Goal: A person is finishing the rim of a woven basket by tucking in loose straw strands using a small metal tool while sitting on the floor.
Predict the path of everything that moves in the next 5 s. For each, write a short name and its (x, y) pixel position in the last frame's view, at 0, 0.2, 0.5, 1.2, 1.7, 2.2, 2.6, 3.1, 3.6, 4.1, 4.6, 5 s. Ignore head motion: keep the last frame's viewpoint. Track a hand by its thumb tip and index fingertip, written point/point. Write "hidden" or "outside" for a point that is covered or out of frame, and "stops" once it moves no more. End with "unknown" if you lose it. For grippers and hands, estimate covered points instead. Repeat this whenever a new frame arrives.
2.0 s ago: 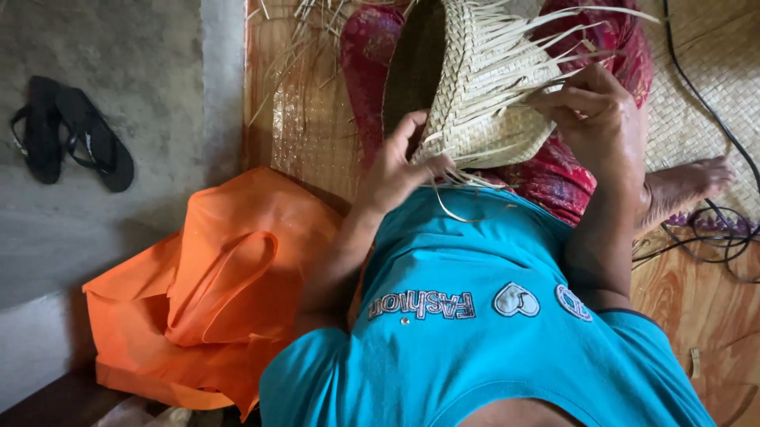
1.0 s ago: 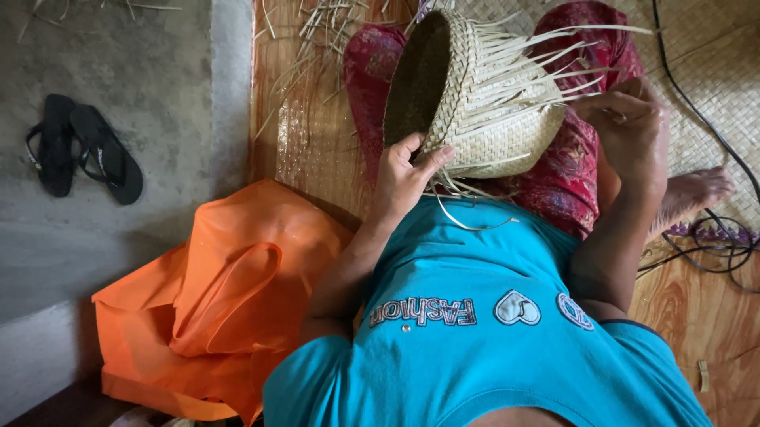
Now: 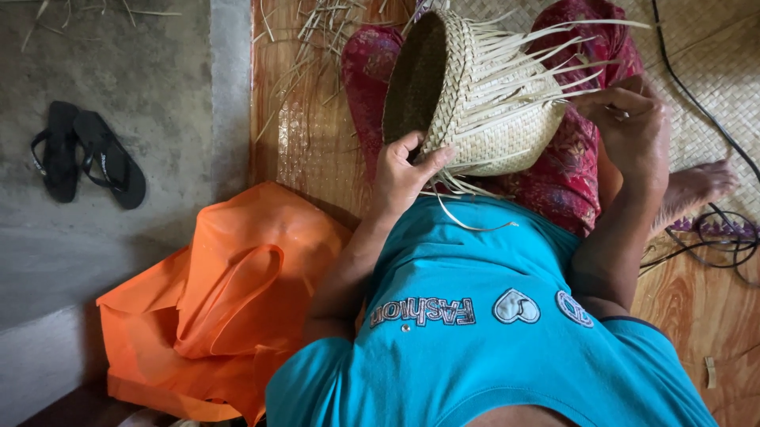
small metal tool: (617, 111) (617, 113) (613, 113) hidden hidden (502, 148) (506, 148) hidden hidden hidden hidden hidden
left hand: (450, 157)/(444, 152) (447, 153)/(442, 150) (445, 152)/(441, 151) (454, 149)/(452, 150) (438, 135)/(445, 148) (453, 134)/(445, 154) (455, 126)/(449, 151) (445, 121)/(446, 148) (451, 126)/(446, 149) (455, 124)/(445, 145) (452, 119)/(442, 140) (451, 111)/(443, 133)
right hand: (580, 104)/(582, 96) (584, 107)/(587, 95) (583, 107)/(588, 98) (613, 92)/(615, 94) outside/(753, 123) (512, 144)/(510, 144) (496, 139)/(489, 141) (493, 143)/(485, 144) (488, 149)/(483, 149) (481, 150)/(476, 153) (477, 154)/(473, 157) (477, 154)/(471, 157)

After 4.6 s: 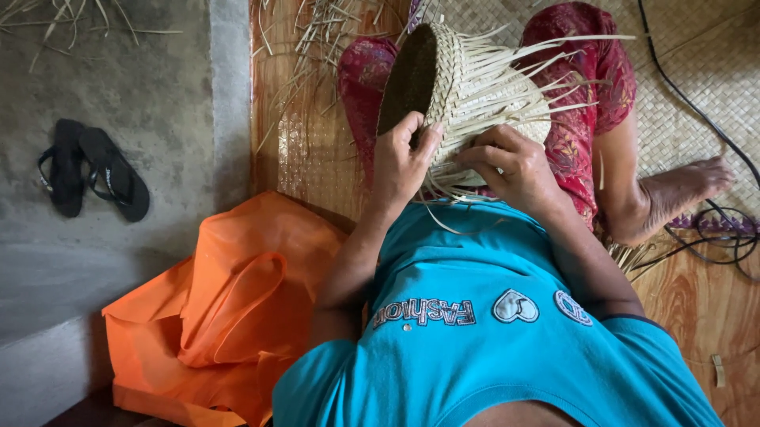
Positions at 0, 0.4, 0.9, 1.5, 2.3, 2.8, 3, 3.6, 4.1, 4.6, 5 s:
small metal tool: hidden hidden hidden (491, 156) (491, 149) (487, 148) (478, 144) (465, 134) (461, 135) (457, 136) (461, 141)
left hand: (440, 125)/(432, 145) (439, 117)/(432, 139) (441, 108)/(437, 127) (443, 148)/(433, 165) (432, 140)/(440, 161) (433, 139)/(439, 160) (437, 133)/(444, 156) (433, 158)/(442, 122) (437, 139)/(437, 129) (370, 139)/(367, 131) (362, 143)/(345, 109)
right hand: (467, 158)/(462, 161) (467, 159)/(461, 161) (466, 158)/(461, 159) (476, 148)/(471, 147) (488, 140)/(477, 145) (481, 137)/(470, 145) (469, 138)/(461, 143) (475, 135)/(465, 129) (471, 129)/(464, 122) (456, 133)/(446, 131) (462, 137)/(449, 135)

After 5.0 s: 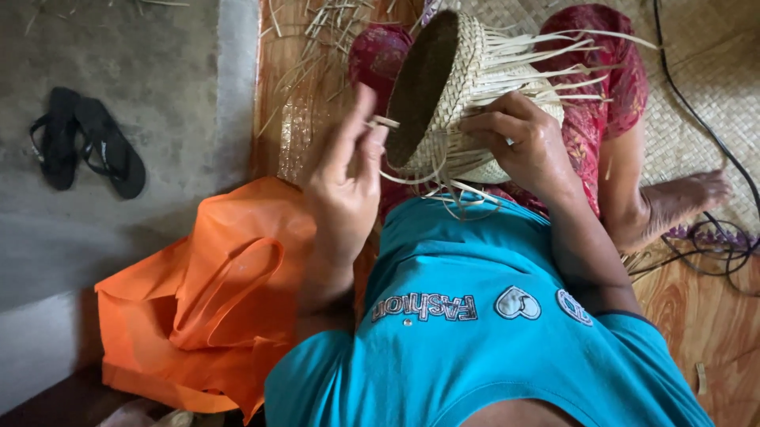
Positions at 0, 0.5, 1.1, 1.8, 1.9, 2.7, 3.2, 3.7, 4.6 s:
small metal tool: (475, 134) (472, 138) (472, 142) (473, 142) (473, 142) (476, 147) (522, 134) (567, 122) (600, 121)
left hand: (382, 128)/(370, 90) (434, 152)/(428, 157) (428, 160)/(425, 166) (442, 149)/(437, 137) (444, 147)/(450, 137) (441, 154)/(439, 132) (433, 155)/(438, 145) (453, 190)/(448, 134) (454, 157)/(446, 151)
right hand: (476, 129)/(463, 126) (472, 135)/(466, 133) (472, 136)/(469, 136) (475, 137)/(470, 138) (475, 138)/(469, 136) (485, 136)/(470, 144) (508, 140)/(492, 132) (558, 116)/(543, 106) (589, 114)/(588, 105)

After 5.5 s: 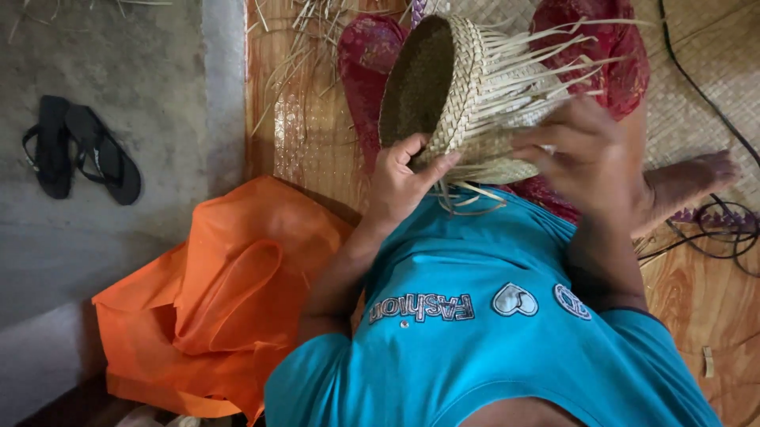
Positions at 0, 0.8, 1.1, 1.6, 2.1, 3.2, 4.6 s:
small metal tool: (534, 148) (496, 123) (494, 123) (497, 129) (493, 122) (495, 122) (500, 122)
left hand: (455, 163)/(450, 149) (449, 149)/(437, 130) (443, 146)/(431, 122) (453, 164)/(448, 121) (446, 155)/(440, 137) (442, 142)/(441, 134) (457, 157)/(450, 131)
right hand: (512, 150)/(517, 138) (489, 134)/(498, 121) (491, 134)/(498, 122) (500, 135)/(500, 126) (489, 136)/(495, 122) (491, 132)/(500, 121) (490, 136)/(500, 129)

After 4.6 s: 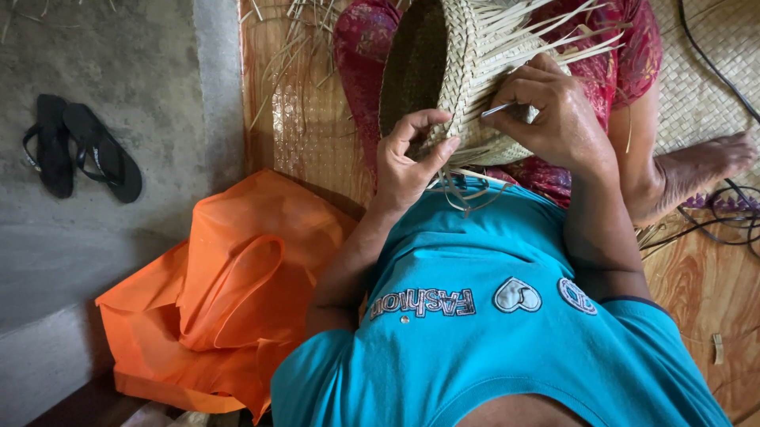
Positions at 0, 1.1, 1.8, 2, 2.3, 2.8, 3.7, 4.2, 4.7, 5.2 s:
left hand: (455, 146)/(446, 119) (437, 134)/(442, 117) (450, 145)/(443, 118) (450, 145)/(443, 118) (449, 143)/(445, 119) (449, 136)/(442, 126) (452, 133)/(445, 123) (442, 125)/(444, 107) (450, 143)/(445, 103) (450, 138)/(436, 104)

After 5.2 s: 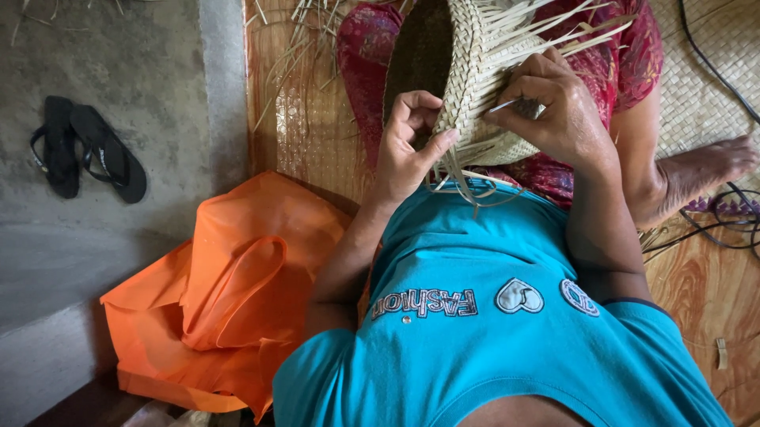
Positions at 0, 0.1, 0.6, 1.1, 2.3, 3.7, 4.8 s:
small metal tool: (505, 106) (504, 105) (505, 106) (501, 109) (505, 100) (584, 59) hidden
left hand: (453, 139)/(439, 105) (452, 135)/(436, 102) (436, 120)/(436, 91) (454, 133)/(442, 132) (453, 124)/(447, 131) (437, 116)/(448, 123) (464, 134)/(448, 136)
right hand: (490, 120)/(504, 108) (489, 119)/(504, 107) (489, 119)/(504, 107) (490, 119)/(502, 108) (493, 112)/(505, 100) (560, 75)/(565, 62) (554, 98)/(619, 44)

